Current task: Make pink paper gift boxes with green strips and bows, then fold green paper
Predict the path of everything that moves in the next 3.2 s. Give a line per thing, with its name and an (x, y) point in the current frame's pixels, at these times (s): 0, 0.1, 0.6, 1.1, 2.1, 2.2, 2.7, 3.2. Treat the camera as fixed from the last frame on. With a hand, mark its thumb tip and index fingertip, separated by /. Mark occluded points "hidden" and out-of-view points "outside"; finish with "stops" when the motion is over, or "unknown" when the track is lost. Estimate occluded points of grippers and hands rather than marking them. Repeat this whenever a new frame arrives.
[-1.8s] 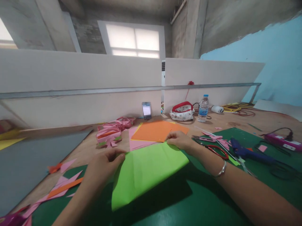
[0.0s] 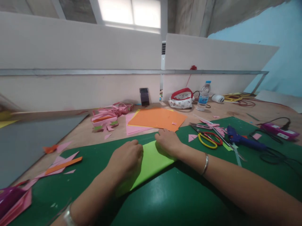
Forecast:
left hand: (144, 152)/(142, 156) (151, 154)/(142, 157) (157, 168)/(163, 153) (158, 173)/(164, 154) (161, 170)/(164, 156) (166, 159)/(163, 157) (152, 177)/(147, 151) (109, 202)/(111, 169)
right hand: (159, 142)/(159, 139) (159, 142)/(159, 138) (160, 143)/(160, 138) (164, 166)/(164, 167) (185, 170)/(177, 169) (179, 175)/(174, 175) (178, 174)/(174, 174) (181, 173)/(173, 173)

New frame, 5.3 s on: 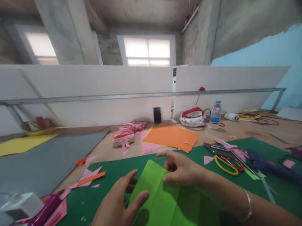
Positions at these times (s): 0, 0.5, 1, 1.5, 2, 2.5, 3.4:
green paper sheet: (172, 201) (178, 189) (179, 193) (189, 195) (180, 193) (173, 193) (177, 215)
right hand: (164, 184)/(156, 159) (166, 163)/(165, 164) (167, 163)/(168, 167) (173, 152)/(175, 157) (176, 146)/(178, 151) (174, 148)/(173, 152) (168, 163)/(170, 166)

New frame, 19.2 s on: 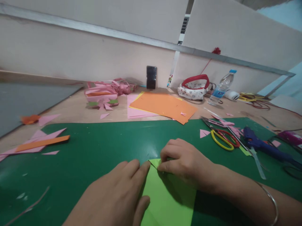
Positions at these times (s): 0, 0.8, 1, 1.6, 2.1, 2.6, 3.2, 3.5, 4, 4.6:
green paper sheet: (163, 202) (160, 206) (159, 206) (152, 205) (163, 198) (167, 194) (169, 197) (173, 199) (161, 199) (163, 204)
right hand: (162, 165)/(163, 172) (160, 162)/(163, 164) (160, 162)/(163, 165) (162, 165)/(161, 166) (162, 160)/(161, 153) (166, 160)/(162, 149) (165, 159)/(170, 160) (167, 159)/(176, 164) (170, 161)/(167, 161) (178, 162)/(174, 167)

